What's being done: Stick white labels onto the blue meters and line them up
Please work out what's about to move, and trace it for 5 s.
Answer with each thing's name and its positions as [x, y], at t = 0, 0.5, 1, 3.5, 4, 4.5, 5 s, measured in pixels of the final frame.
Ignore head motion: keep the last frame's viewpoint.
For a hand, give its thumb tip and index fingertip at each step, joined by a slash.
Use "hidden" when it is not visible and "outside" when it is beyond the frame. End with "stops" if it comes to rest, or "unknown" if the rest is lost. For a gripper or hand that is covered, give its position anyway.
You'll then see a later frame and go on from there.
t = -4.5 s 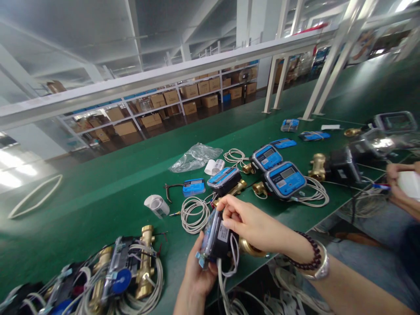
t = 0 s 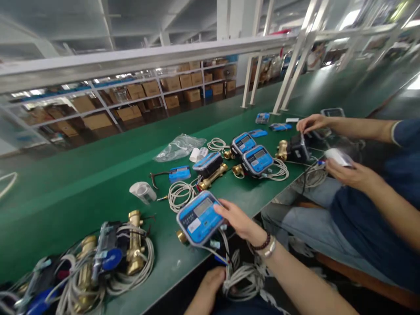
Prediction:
blue meter with brass pipe and grey cable: [201, 219] [241, 171] [204, 228] [189, 220] stops
dark-handled cutting pliers: [156, 177] [156, 177] [156, 177] [214, 215] [241, 236] [241, 237] [231, 257]
right hand: [213, 205]/[210, 206] [254, 173]/[250, 177] [210, 199]/[216, 210] [209, 236]/[199, 231] [244, 249]/[235, 239] [246, 255]/[237, 243] [235, 273]/[223, 258]

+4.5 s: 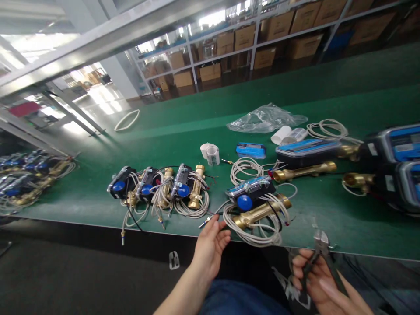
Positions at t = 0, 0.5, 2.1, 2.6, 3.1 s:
dark-handled cutting pliers: [321, 256] [297, 266] hidden hidden [316, 207]
left hand: [219, 223]/[218, 217] [234, 218]/[236, 219] [237, 251]/[247, 260] [211, 200]/[212, 193] [181, 218]/[188, 210]
right hand: [318, 277]/[304, 255] [293, 280]/[278, 255] unknown

